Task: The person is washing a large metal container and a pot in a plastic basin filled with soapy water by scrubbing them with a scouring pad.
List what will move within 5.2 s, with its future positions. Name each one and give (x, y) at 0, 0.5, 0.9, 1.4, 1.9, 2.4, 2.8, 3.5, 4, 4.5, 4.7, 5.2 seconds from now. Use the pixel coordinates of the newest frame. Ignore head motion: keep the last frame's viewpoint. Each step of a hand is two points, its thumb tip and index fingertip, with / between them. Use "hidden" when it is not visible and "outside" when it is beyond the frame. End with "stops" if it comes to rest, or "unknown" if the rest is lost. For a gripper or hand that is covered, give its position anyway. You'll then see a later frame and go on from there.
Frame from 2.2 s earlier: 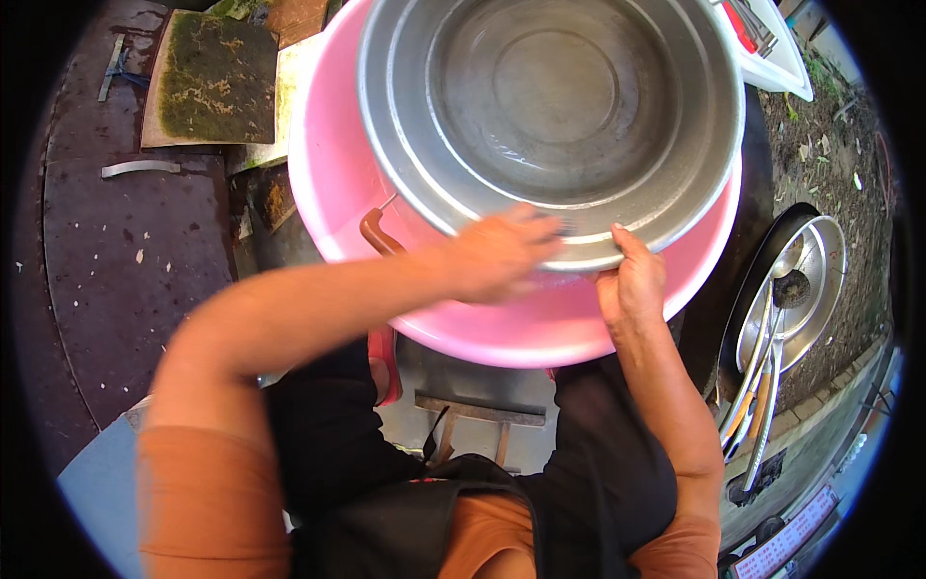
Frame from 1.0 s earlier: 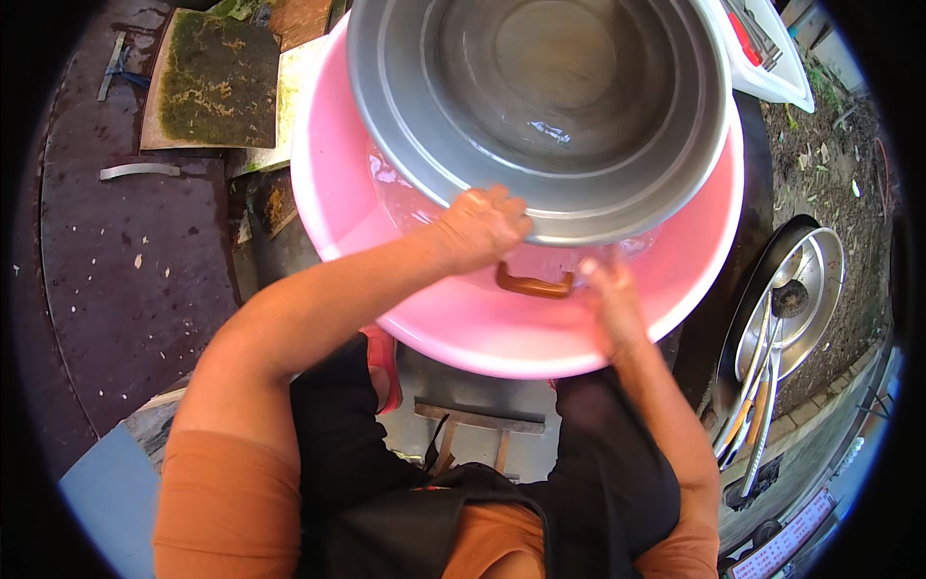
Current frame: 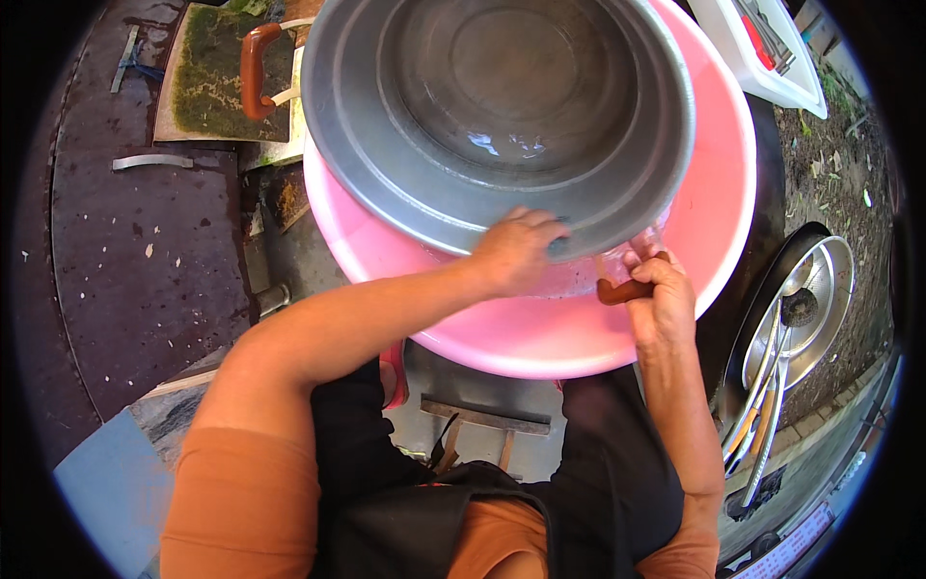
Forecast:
large metal pot with brown handles: (503, 90) (487, 119) (491, 135) (527, 121) (540, 116) (563, 107) (583, 97) (582, 108) (558, 104) (560, 107) (563, 115) (572, 111)
steel wool scouring pad: (557, 239) (597, 191) (604, 179) (618, 222) (655, 176) (676, 224) (642, 247) (448, 132) (445, 198) (542, 268) (420, 167) (422, 126)
left hand: (537, 256)/(561, 234) (575, 232)/(588, 193) (599, 205)/(613, 181) (603, 233)/(619, 220) (652, 188)/(650, 174) (647, 261)/(660, 223) (633, 265)/(643, 237) (451, 172)/(468, 157) (430, 207)/(454, 189) (522, 271)/(541, 269) (407, 197)/(418, 196) (416, 157)/(420, 154)
right hand: (643, 267)/(655, 247) (637, 272)/(650, 267) (644, 284)/(656, 276) (659, 288)/(676, 279) (662, 289)/(679, 280) (682, 281)/(700, 276) (693, 273)/(711, 271) (700, 280)/(721, 269) (696, 270)/(714, 258) (700, 271)/(711, 230) (703, 276)/(718, 242) (708, 289)/(727, 268)

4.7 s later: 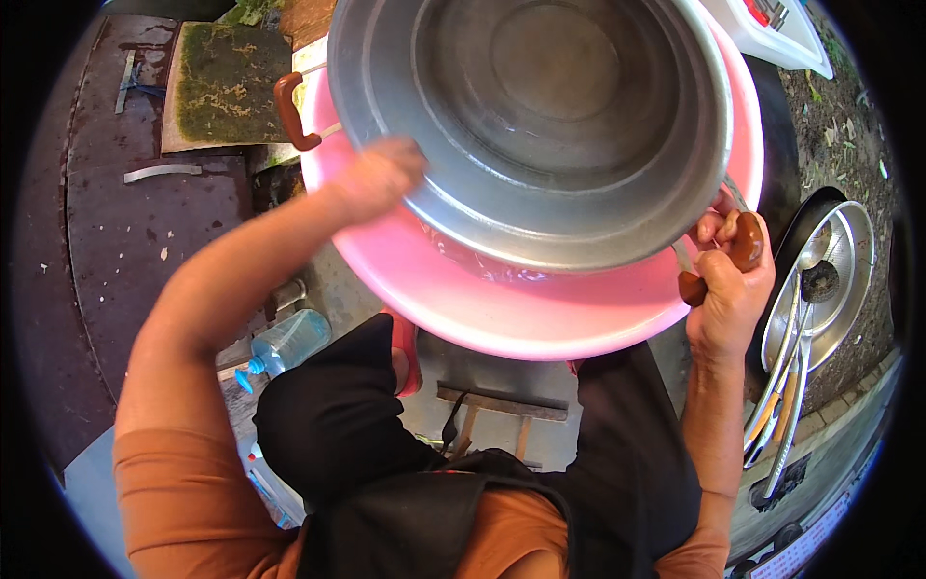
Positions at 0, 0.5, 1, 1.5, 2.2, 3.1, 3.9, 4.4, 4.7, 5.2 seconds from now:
large metal pot with brown handles: (538, 87) (547, 82) (531, 108) (518, 123) (534, 128) (509, 139) (504, 150) (552, 115) (551, 111) (537, 111)
steel wool scouring pad: (414, 156) (412, 116) (467, 180) (485, 216) (603, 219) (635, 186) (636, 209) (596, 228) (468, 164) (524, 219)
left hand: (403, 187)/(415, 185) (409, 147)/(413, 143) (453, 200)/(475, 200) (464, 232)/(478, 232) (579, 233)/(578, 232) (616, 212)/(625, 198) (628, 222)/(633, 212) (577, 239)/(599, 218) (455, 191)/(477, 186) (505, 227)/(529, 223)
right hand: (707, 246)/(720, 208) (713, 260)/(732, 235) (698, 266)/(712, 241) (693, 276)/(706, 255) (710, 288)/(729, 264) (701, 285)/(714, 254) (686, 280)/(705, 251) (717, 262)/(737, 234) (721, 259)/(737, 237) (709, 258)/(725, 228)

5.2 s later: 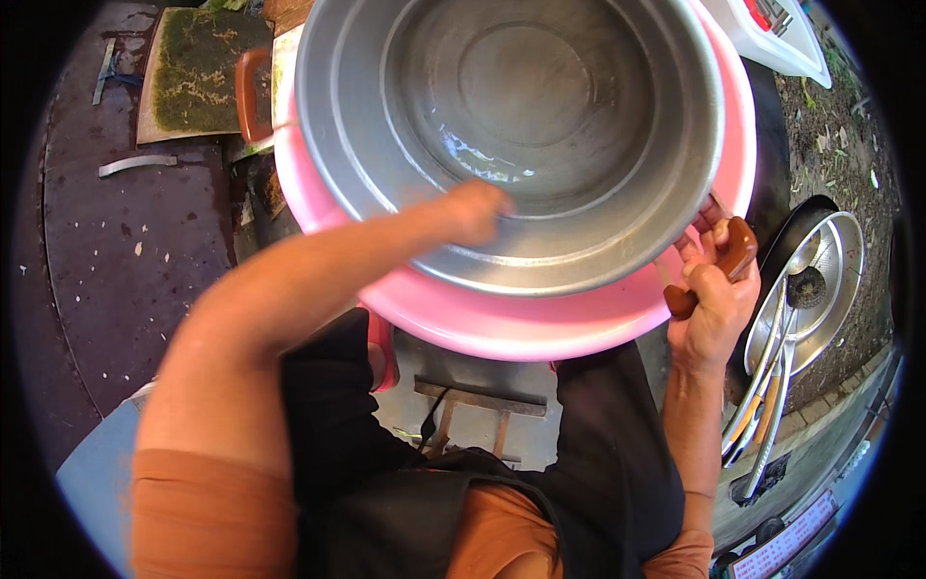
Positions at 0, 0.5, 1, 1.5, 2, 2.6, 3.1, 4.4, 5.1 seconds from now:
large metal pot with brown handles: (515, 104) (491, 97) (481, 89) (546, 95) (573, 107) (581, 124) stops
steel wool scouring pad: (501, 213) (540, 221) (549, 220) (502, 231) (480, 185) (601, 265) (612, 274) (626, 248) (652, 256)
left hand: (481, 222)/(507, 217) (523, 239)/(538, 206) (550, 261)/(539, 219) (476, 255)/(515, 233) (466, 219)/(487, 194) (577, 272)/(597, 263) (577, 284)/(599, 271) (643, 259)/(640, 229) (652, 277)/(661, 240)
right hand: (694, 261)/(712, 231) (698, 247)/(710, 207) (713, 202)/(710, 145) (752, 181)/(773, 152) (702, 236)/(720, 215) (702, 249)/(717, 229) (703, 256)/(713, 243) (693, 263)/(701, 251) (694, 251)/(702, 248)

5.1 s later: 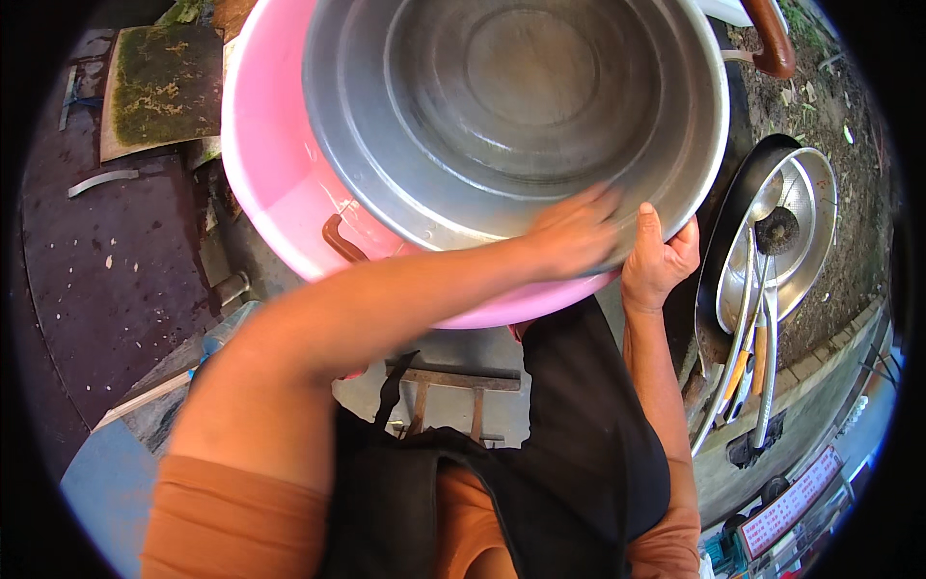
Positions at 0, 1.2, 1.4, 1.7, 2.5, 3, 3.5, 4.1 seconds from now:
large metal pot with brown handles: (521, 90) (524, 75) (528, 80) (511, 70) (519, 77) (529, 72) (521, 72) (513, 66)
steel wool scouring pad: (608, 214) (538, 236) (443, 194) (556, 224) (546, 215) (514, 209) (439, 166) (500, 205)
left hand: (608, 234)/(617, 198) (515, 257)/(539, 229) (429, 230)/(456, 211) (525, 250)/(545, 226) (525, 244)/(537, 231) (494, 234)/(511, 227) (401, 201)/(422, 194) (451, 221)/(464, 216)

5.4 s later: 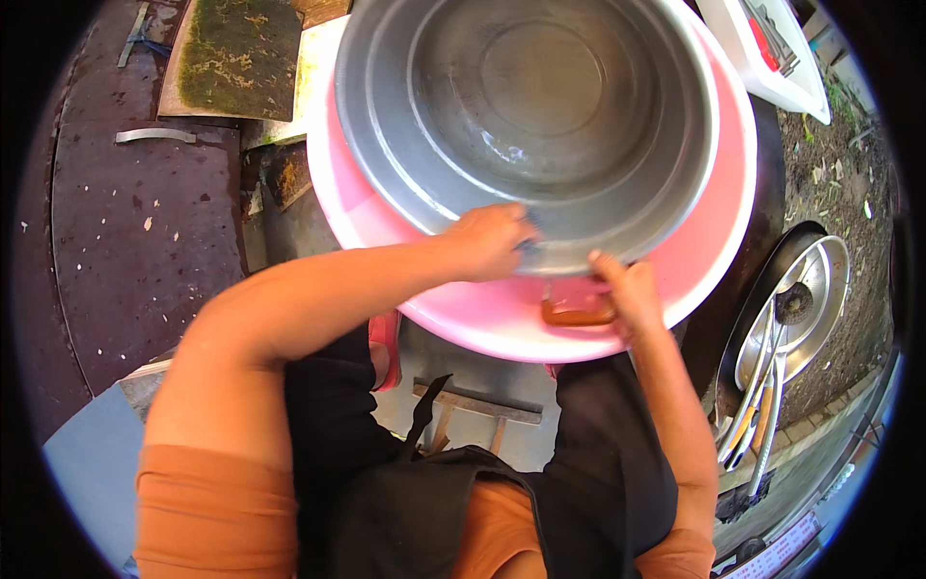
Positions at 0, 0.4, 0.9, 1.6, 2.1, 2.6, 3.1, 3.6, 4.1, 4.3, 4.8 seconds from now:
large metal pot with brown handles: (531, 96) (513, 97) (514, 105) (505, 115) (529, 102) (545, 102) (549, 99) (550, 95) (546, 93) (542, 101) (530, 99)
steel wool scouring pad: (530, 236) (548, 249) (552, 211) (557, 212) (618, 212) (655, 185) (547, 221) (470, 156) (444, 106) (533, 192) (525, 213)
left hand: (509, 252)/(529, 240) (504, 275)/(527, 265) (522, 215)/(540, 205) (539, 214)/(552, 204) (586, 239)/(601, 218) (628, 207)/(642, 184) (519, 216)/(538, 208) (473, 184)/(478, 180) (446, 144)/(445, 141) (508, 200)/(515, 187) (496, 218)/(510, 207)
right hand: (597, 246)/(598, 248) (596, 254)/(592, 256) (598, 257)/(593, 258) (594, 261)/(591, 260) (606, 257)/(606, 252) (606, 257)/(610, 255) (611, 261)/(609, 253) stops

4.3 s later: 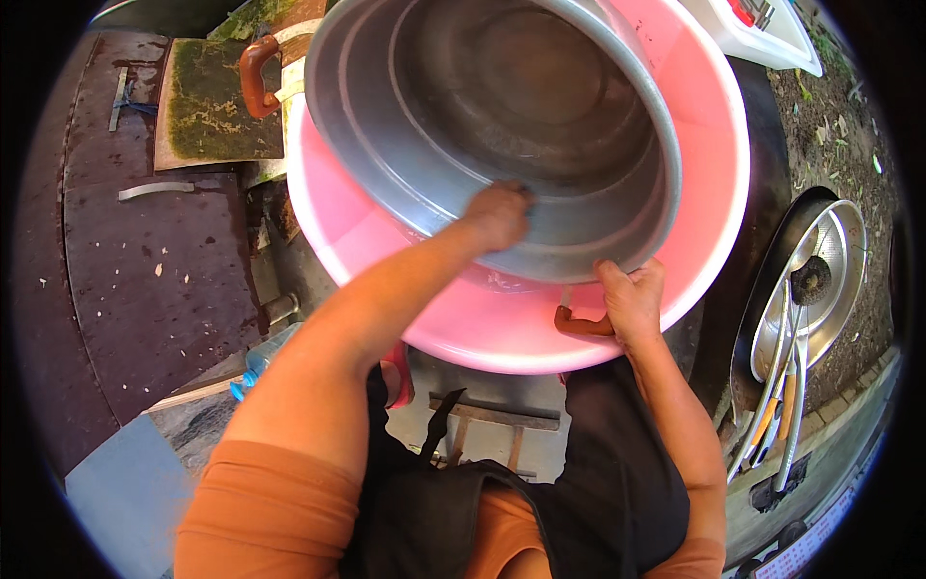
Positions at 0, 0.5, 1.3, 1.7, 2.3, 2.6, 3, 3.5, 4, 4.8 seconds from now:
large metal pot with brown handles: (506, 107) (494, 107) (522, 94) (520, 89) (512, 102) (523, 101) (523, 112) (509, 117) (508, 135) (472, 160)
steel wool scouring pad: (521, 200) (515, 222) (485, 198) (418, 134) (573, 204) (480, 156) (462, 149) (459, 31) (441, 190) (563, 116)
left hand: (497, 211)/(504, 197) (486, 231)/(500, 218) (467, 208)/(468, 202) (431, 160)/(431, 150) (554, 221)/(559, 204) (496, 179)/(498, 167) (489, 195)/(494, 185) (444, 14)/(448, 7) (446, 198)/(458, 189) (551, 151)/(562, 132)
right hand: (602, 261)/(599, 262) (602, 261)/(600, 261) (617, 264)/(616, 248) (618, 258)/(617, 243) (616, 267)/(615, 256) (613, 270)/(614, 268) (605, 272)/(610, 273) (601, 290)/(603, 293) (601, 291)/(597, 291) (597, 304)/(592, 307)

